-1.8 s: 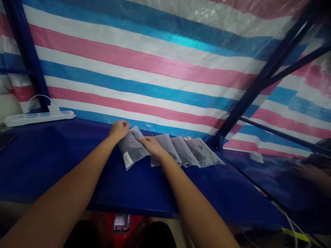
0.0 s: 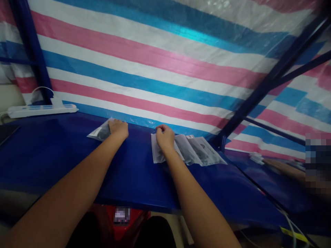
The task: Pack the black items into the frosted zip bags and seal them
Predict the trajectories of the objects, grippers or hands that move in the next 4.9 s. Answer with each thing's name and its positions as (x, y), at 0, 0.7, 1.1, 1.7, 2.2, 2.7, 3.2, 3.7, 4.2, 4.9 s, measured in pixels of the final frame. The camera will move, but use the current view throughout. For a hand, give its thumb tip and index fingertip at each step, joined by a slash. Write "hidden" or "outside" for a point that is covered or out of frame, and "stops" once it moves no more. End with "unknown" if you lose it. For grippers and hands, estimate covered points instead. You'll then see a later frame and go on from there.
frosted zip bag with black item: (102, 131) (82, 124) stops
frosted zip bag: (161, 149) (164, 148) (154, 150) (149, 142) (138, 141) (139, 156) (140, 156) stops
left hand: (125, 131)/(125, 128) (117, 129)/(108, 121) (141, 132)/(144, 125) (141, 125)/(139, 124) (139, 117)/(139, 119) (149, 128)/(148, 128) (149, 131)/(148, 132) stops
right hand: (160, 130)/(156, 129) (157, 136)/(162, 132) (149, 138)/(154, 129) (152, 129)/(157, 135) (146, 130)/(150, 124) (148, 130)/(147, 136) (149, 132)/(147, 136) (150, 131)/(148, 133) stops

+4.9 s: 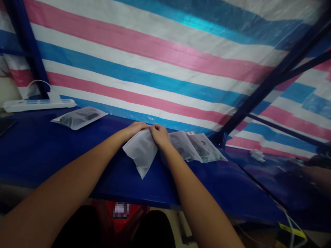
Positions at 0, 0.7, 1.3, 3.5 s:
frosted zip bag: (141, 150) (145, 144) (153, 125) (156, 127)
left hand: (150, 126)/(149, 129) (152, 129)/(150, 132) (139, 116)/(138, 118) (156, 130)/(152, 132)
right hand: (151, 127)/(149, 130) (161, 121)/(158, 125) (175, 118)/(171, 120) (155, 129)/(155, 128)

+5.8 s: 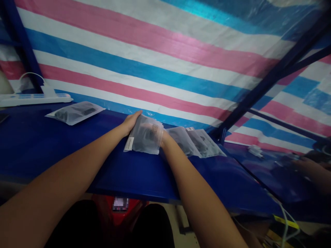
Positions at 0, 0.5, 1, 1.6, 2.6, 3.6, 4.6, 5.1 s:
frosted zip bag: (145, 136) (144, 135) (143, 132) (139, 129) (132, 133) (132, 139) (132, 136) (135, 135)
folded black fabric item: hidden (145, 135) (146, 132) (150, 127) hidden (150, 130) (151, 127) (158, 124)
left hand: (143, 111)/(143, 119) (141, 113)/(140, 119) (135, 112)/(136, 118) (131, 110)/(129, 119) (132, 119)/(127, 117) (140, 124)/(140, 126) (144, 132)/(146, 133) (144, 125)/(139, 129)

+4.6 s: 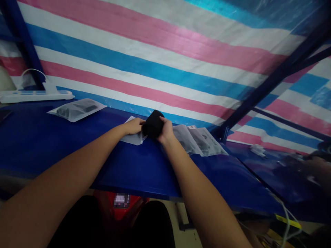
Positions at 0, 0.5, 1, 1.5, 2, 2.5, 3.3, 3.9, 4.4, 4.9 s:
frosted zip bag: (133, 134) (136, 132) (131, 130) (130, 127) (131, 128) (130, 130) (132, 118) (138, 119) (149, 118) (154, 118)
folded black fabric item: (153, 125) (160, 122) (155, 124) (149, 128) (151, 128) (151, 130) (151, 133) (150, 133) (153, 132) hidden
left hand: (145, 130)/(148, 131) (145, 123)/(141, 126) (145, 120)/(140, 124) (142, 116)/(139, 120) (142, 116)/(138, 120) (144, 121)/(143, 121) (146, 115)/(146, 116) (150, 120)/(151, 118) (145, 131)/(145, 127) (146, 129)/(144, 131)
right hand: (160, 118)/(154, 118) (164, 115)/(167, 117) (160, 116)/(162, 117) (151, 118)/(152, 118) (151, 118)/(151, 117) (150, 119)/(150, 119) (148, 123)/(147, 123) (149, 122)/(149, 119) (153, 120)/(154, 120) unknown

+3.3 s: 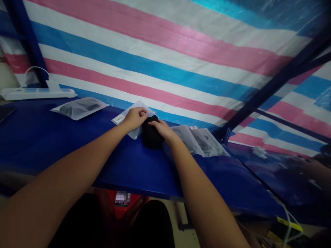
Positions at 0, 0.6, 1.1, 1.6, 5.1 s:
frosted zip bag: (133, 117) (140, 118) (151, 118) (156, 117) (150, 124)
left hand: (148, 115)/(147, 115) (152, 120)/(152, 117) (146, 131)/(146, 126) (148, 129)/(145, 131) (151, 112)/(152, 117)
right hand: (149, 123)/(149, 122) (151, 122)/(151, 119) (154, 120)/(156, 120) unknown

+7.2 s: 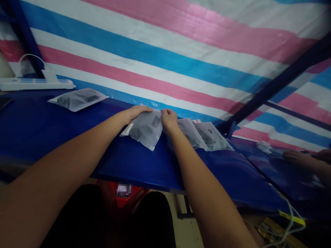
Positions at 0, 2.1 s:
left hand: (154, 109)/(152, 112) (147, 107)/(140, 111)

